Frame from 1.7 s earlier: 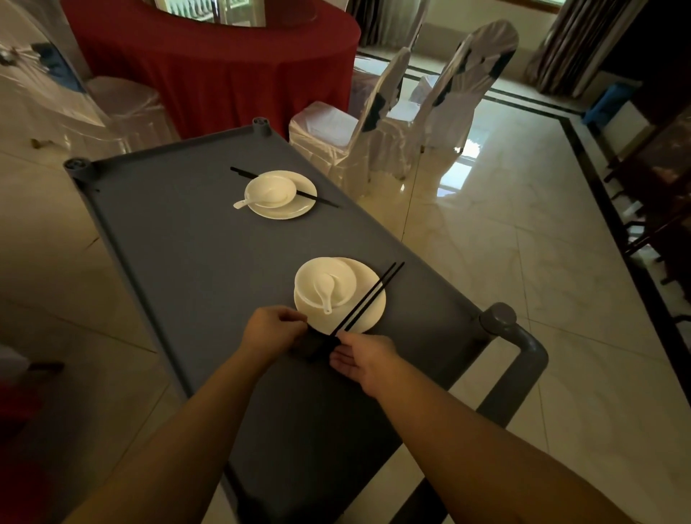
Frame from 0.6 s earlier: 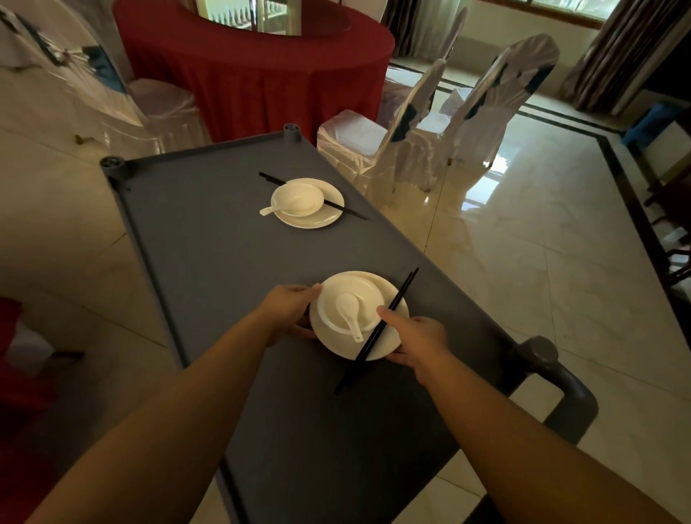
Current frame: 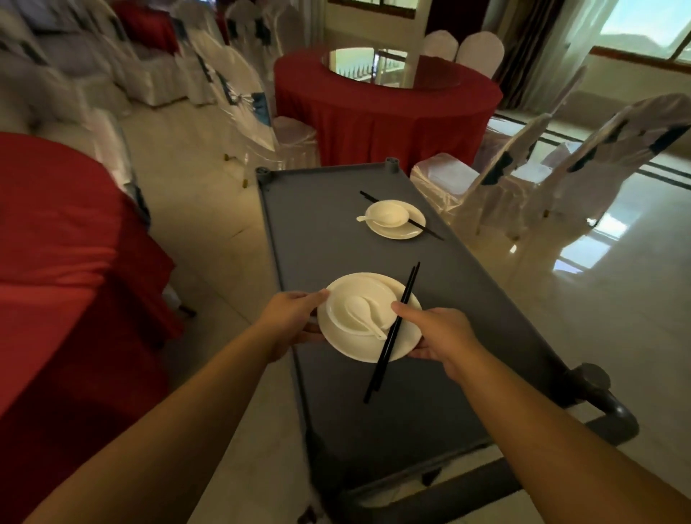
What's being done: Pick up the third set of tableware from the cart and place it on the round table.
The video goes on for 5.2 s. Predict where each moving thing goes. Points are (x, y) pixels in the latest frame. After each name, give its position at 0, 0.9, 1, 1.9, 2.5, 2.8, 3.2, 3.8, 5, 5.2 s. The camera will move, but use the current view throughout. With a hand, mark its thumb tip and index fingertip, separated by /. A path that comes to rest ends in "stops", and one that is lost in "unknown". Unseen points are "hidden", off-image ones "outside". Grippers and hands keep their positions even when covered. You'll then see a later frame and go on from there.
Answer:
white plate: (369, 318) (73, 221) (49, 204) (37, 137) (17, 150) (18, 160) (37, 162) (49, 179) stops
small white bowl: (362, 307) (71, 217) (48, 201) (31, 143) (17, 157) (18, 167) (36, 168) (48, 184) (41, 184) (43, 180)
white ceramic spoon: (363, 314) (83, 225) (60, 209) (40, 148) (27, 160) (26, 169) (43, 169) (55, 185) (48, 184) (49, 182)
pair of black chopsticks: (393, 331) (112, 230) (89, 212) (63, 139) (35, 146) (32, 155) (44, 157) (54, 173) stops
left hand: (328, 293)/(327, 304) (1, 201)/(20, 218) outside/(1, 203) outside/(2, 150) outside outside/(8, 174) (28, 171)/(38, 175) (40, 184)/(52, 194) (60, 183)/(57, 184) (58, 182)/(55, 182)
right hand: (393, 306)/(405, 319) (85, 201)/(120, 215) (64, 184)/(100, 199) (38, 116)/(62, 125) (19, 136)/(32, 141) (17, 146)/(26, 152) (33, 150)/(35, 155) (44, 168)/(46, 175) (57, 170)/(53, 176) (57, 167)/(55, 173)

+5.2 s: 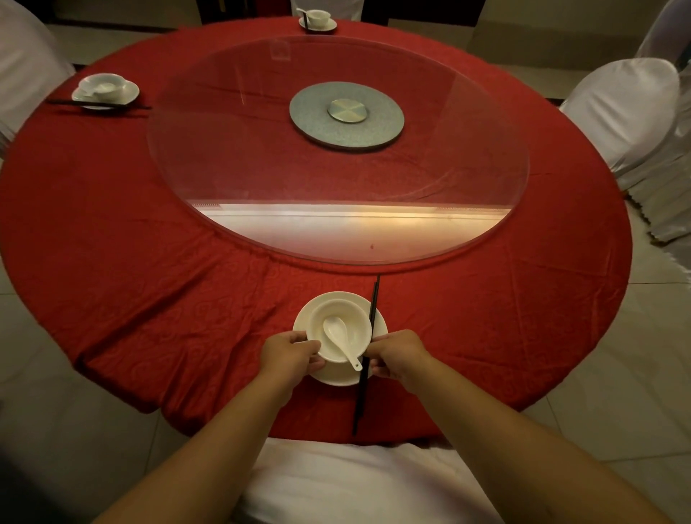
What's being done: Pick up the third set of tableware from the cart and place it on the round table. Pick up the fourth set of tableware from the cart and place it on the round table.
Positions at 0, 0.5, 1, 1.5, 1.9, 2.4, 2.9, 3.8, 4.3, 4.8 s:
white plate: (340, 339) (340, 339) (340, 340) (353, 334) (349, 324) stops
small white bowl: (339, 331) (341, 332) (341, 333) (354, 327) (355, 327) (357, 325) (356, 324) hidden hidden hidden
white ceramic spoon: (340, 339) (342, 342) (342, 343) (356, 336) (355, 333) (363, 324) (359, 325) hidden hidden hidden
pair of black chopsticks: (367, 354) (375, 356) (373, 357) (386, 347) (393, 338) stops
left hand: (314, 347)/(316, 342) (301, 333)/(288, 329) (299, 353)/(296, 329) (312, 350)/(309, 328) (329, 329)/(323, 312) (331, 338)/(329, 316) (332, 339)/(328, 318) outside unknown
right hand: (368, 360)/(367, 354) (382, 358)/(385, 359) (370, 373)/(379, 368) (384, 356)/(387, 356) (362, 356)/(377, 354) (396, 322)/(392, 324) (394, 322)/(391, 325) outside unknown

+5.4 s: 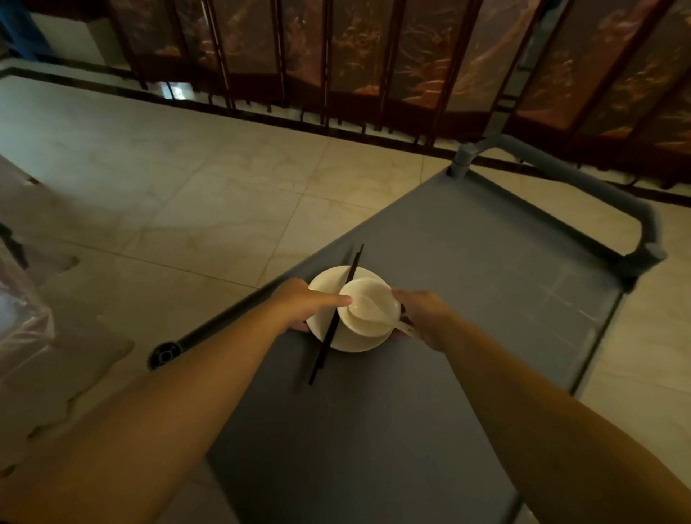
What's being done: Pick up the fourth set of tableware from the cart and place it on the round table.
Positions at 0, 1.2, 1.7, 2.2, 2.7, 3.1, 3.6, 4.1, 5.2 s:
white plate: (349, 309) outside hidden hidden hidden hidden hidden hidden hidden
small white bowl: (368, 307) outside hidden hidden hidden hidden hidden hidden hidden
white ceramic spoon: (382, 316) outside hidden hidden hidden hidden hidden hidden hidden
pair of black chopsticks: (337, 314) outside hidden hidden hidden hidden hidden hidden hidden
left hand: (352, 298)/(316, 293) outside/(585, 523) unknown
right hand: (390, 291)/(388, 305) outside unknown

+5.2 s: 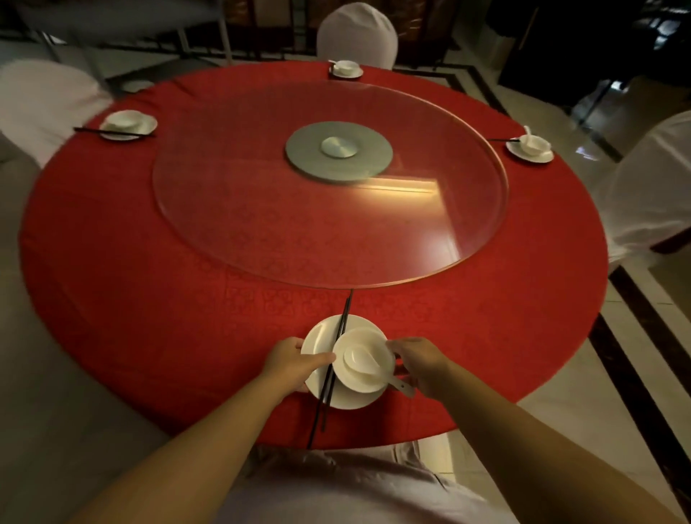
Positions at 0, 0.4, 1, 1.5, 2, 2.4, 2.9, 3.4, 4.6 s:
small white bowl: (363, 360) (369, 351) (370, 349) (316, 330) (314, 331) (338, 339) (350, 350) stops
white ceramic spoon: (376, 370) (379, 358) (381, 356) (328, 336) (326, 338) (351, 344) (361, 352) stops
pair of black chopsticks: (330, 370) (337, 359) (339, 360) (340, 357) (354, 365) (382, 361) stops
left hand: (336, 359)/(321, 353) (342, 348)/(321, 342) (347, 347)/(345, 338) (289, 336)/(295, 323) (288, 337)/(295, 324) (314, 345)/(318, 334) (327, 358)/(325, 348) (334, 355)/(329, 359) (387, 423)/(390, 422)
right hand: (388, 348)/(381, 355) (392, 337)/(390, 346) (395, 345)/(393, 348) (354, 343)/(358, 349) (353, 364)/(355, 369) (379, 361)/(380, 365) (398, 353)/(394, 348) (404, 357)/(401, 359) (391, 389)/(390, 382)

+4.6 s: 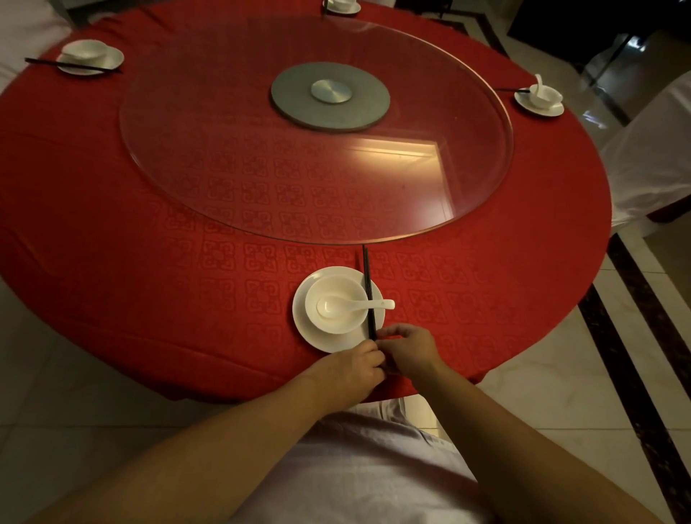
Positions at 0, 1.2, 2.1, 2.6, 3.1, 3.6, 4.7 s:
left hand: (372, 381)/(376, 379) (308, 300)/(303, 300) (314, 312)/(312, 301) (314, 310)/(310, 300) (302, 303)/(303, 305) (287, 304)/(281, 298) (294, 318)/(296, 306)
right hand: (377, 347)/(377, 340) (377, 340)/(377, 319) (391, 299)/(389, 297) (390, 296)/(388, 293) (399, 296)/(395, 295) (397, 312)/(392, 310) (379, 322)/(377, 320)

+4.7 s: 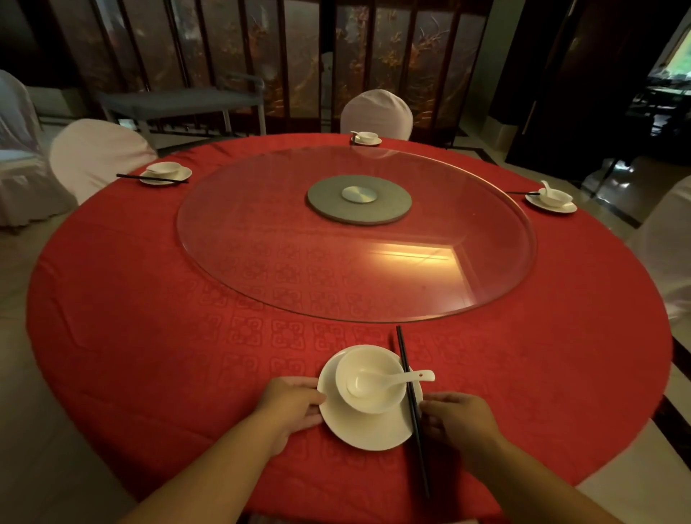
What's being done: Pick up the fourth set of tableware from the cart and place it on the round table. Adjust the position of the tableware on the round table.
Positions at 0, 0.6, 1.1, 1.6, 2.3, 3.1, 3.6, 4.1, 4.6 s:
left hand: (322, 402)/(323, 388) (314, 405)/(316, 391) (313, 404)/(316, 391) (312, 406)/(315, 394) (329, 400)/(330, 388) (349, 393)/(349, 370) (353, 378)/(339, 373) (559, 389)/(543, 388) outside
right hand: (421, 411)/(418, 408) (414, 412)/(412, 409) (414, 414)/(412, 412) (412, 414)/(412, 413) (431, 412)/(428, 410) (430, 411)/(423, 404) (444, 413)/(439, 404) (671, 381)/(654, 380) outside

